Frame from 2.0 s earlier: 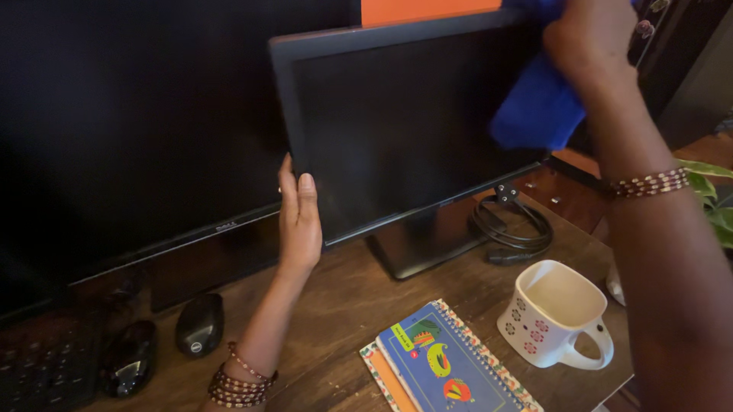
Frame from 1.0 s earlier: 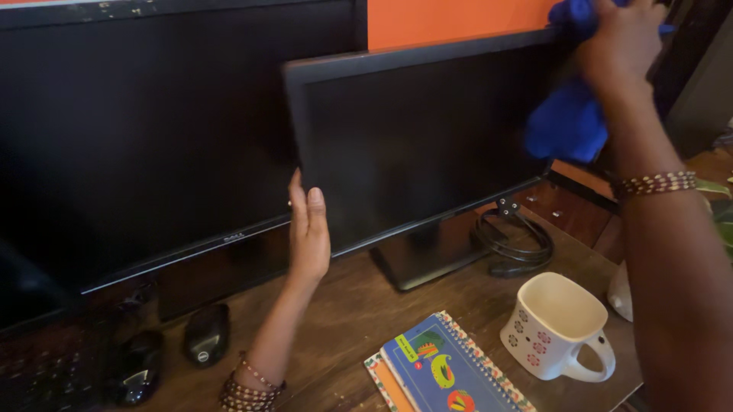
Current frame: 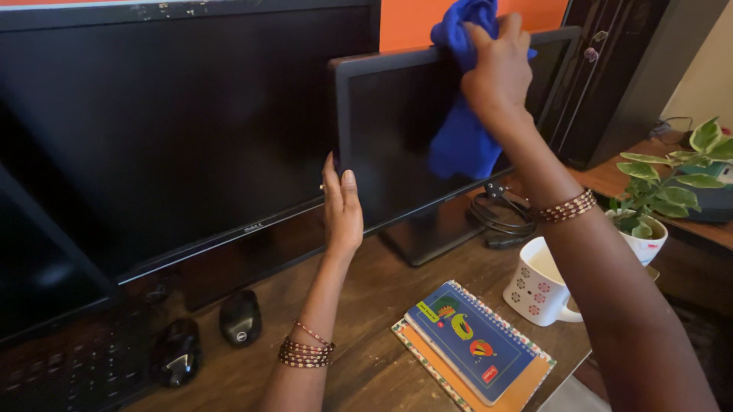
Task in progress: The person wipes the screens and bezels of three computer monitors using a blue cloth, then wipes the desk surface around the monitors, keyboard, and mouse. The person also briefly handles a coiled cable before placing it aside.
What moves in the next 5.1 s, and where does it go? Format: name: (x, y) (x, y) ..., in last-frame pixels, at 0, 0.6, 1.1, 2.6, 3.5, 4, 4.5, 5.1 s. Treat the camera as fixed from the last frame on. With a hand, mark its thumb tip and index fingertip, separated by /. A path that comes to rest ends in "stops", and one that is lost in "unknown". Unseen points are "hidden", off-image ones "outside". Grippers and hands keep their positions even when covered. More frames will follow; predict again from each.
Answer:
blue cloth: (464, 114) (385, 132) (428, 115) (519, 102) (536, 94) (531, 179) (546, 213) (511, 223)
right hand: (480, 71)/(466, 27) (386, 94)/(353, 46) (435, 79)/(409, 35) (541, 54)/(537, 14) (558, 59)/(569, 39) (536, 147)/(543, 145) (540, 180)/(549, 173) (499, 197)/(497, 193)

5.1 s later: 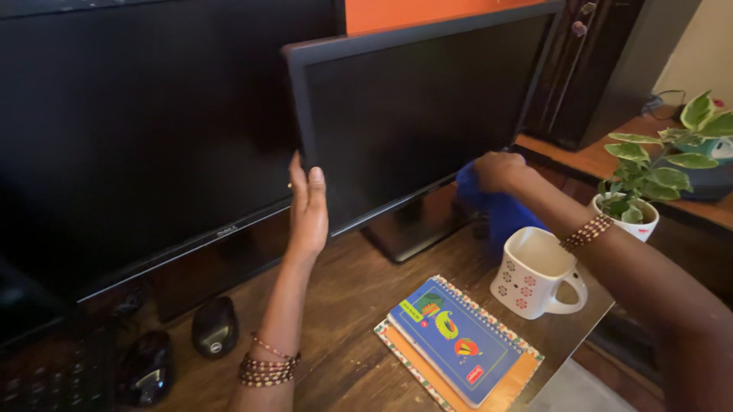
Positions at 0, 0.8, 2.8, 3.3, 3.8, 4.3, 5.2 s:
blue cloth: (498, 208) (433, 261) outside (211, 83) (209, 85) (130, 97) (329, 15)
left hand: (315, 169)/(300, 146) (312, 166)/(304, 141) (106, 180)/(24, 171) (127, 182)/(50, 162) (137, 185)/(65, 162) (143, 186)/(74, 161) (139, 189)/(73, 162)
right hand: (484, 182)/(483, 178) (393, 225)/(402, 219) outside (159, 4)/outside outside outside (256, 14)/(267, 10)

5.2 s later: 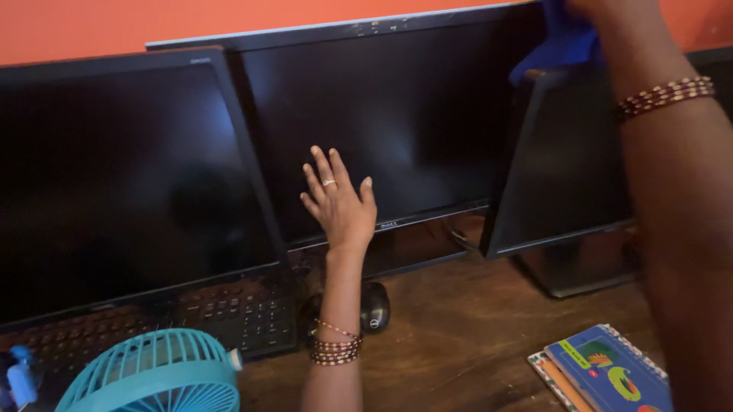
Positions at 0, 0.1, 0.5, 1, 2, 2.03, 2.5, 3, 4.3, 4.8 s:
blue cloth: (559, 44) (546, 47) (441, 91) (309, 117) hidden hidden hidden (617, 109) (562, 333) (613, 311)
left hand: (367, 180)/(330, 151) (368, 179)/(329, 151) (370, 180)/(332, 152) (364, 175)/(330, 160) (356, 177)/(313, 148) (356, 178)/(313, 149) (368, 179)/(327, 148) (481, 195)/(475, 190) (469, 247)/(496, 243) (475, 250)/(487, 246)
right hand: (485, 42)/(493, 39) (468, 43)/(477, 38) (373, 42)/(386, 35) (261, 65)/(276, 47) unknown

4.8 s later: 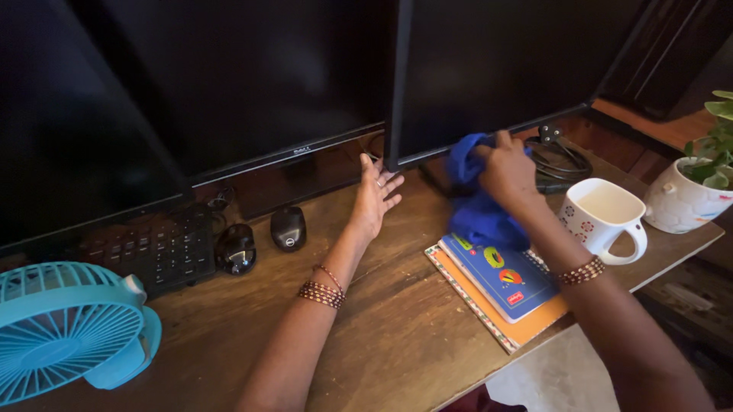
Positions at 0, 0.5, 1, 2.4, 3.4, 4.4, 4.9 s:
blue cloth: (479, 200) (489, 200) (436, 226) (484, 44) (622, 17) (613, 85) (600, 145)
left hand: (363, 158)/(384, 159) (366, 157)/(385, 158) (365, 158)/(388, 157) (412, 172)/(379, 142) (424, 182)/(386, 142) stops
right hand: (489, 172)/(473, 152) (499, 168)/(497, 144) (426, 195)/(422, 163) outside outside (637, 38)/(651, 43) (595, 105)/(613, 99)

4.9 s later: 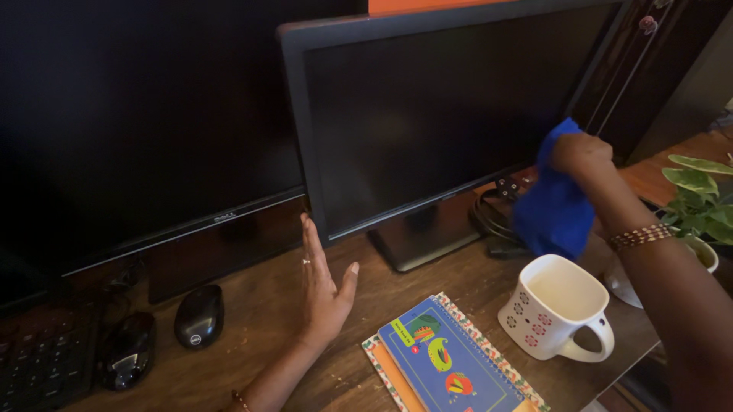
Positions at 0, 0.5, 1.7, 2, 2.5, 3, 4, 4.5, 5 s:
blue cloth: (554, 200) (531, 222) (220, 306) (84, 280) (256, 270) (275, 251) (226, 274) (230, 237) (234, 265)
left hand: (356, 264)/(305, 221) (355, 265)/(304, 221) (204, 326)/(115, 274) (51, 296)/(25, 288) (183, 311)/(165, 279) (212, 327)/(202, 303) (159, 308)/(159, 298) (159, 298)/(162, 296) (152, 300)/(157, 288)
right hand: (548, 158)/(565, 152) (504, 188)/(511, 183) (229, 293)/(194, 232) (120, 267)/(48, 224) (227, 245)/(237, 232) (231, 231)/(243, 202) (167, 275)/(170, 246) (144, 226)/(155, 205) (182, 262)/(191, 238)

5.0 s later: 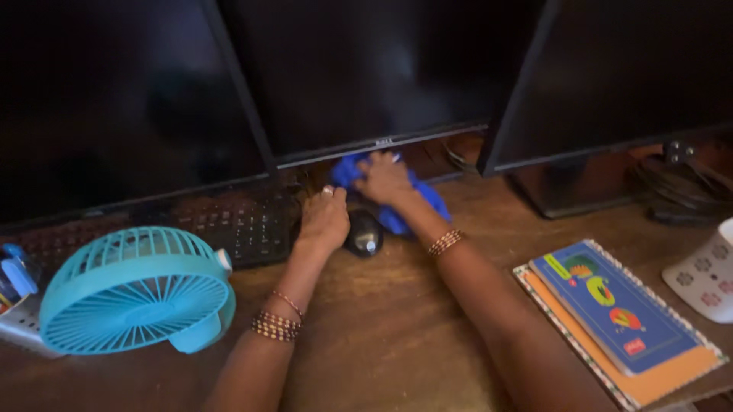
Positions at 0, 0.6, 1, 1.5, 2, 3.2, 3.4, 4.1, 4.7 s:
blue cloth: (395, 195) (441, 185) (445, 179) (404, 204) (389, 179) (436, 185) (441, 179) (446, 181) (418, 196)
left hand: (342, 206)/(342, 199) (356, 207)/(348, 207) (358, 207)/(350, 205) (370, 209)/(342, 177) (363, 207)/(349, 201) (382, 181)/(349, 165) (385, 184)/(352, 162) (389, 182)/(355, 164) (363, 163)/(340, 153)
right hand: (358, 184)/(363, 167) (399, 153)/(407, 137) (400, 154)/(410, 137) (361, 187)/(361, 169) (329, 161)/(337, 151) (392, 159)/(403, 137) (392, 155)/(399, 136) (394, 161)/(401, 137) (361, 184)/(360, 167)

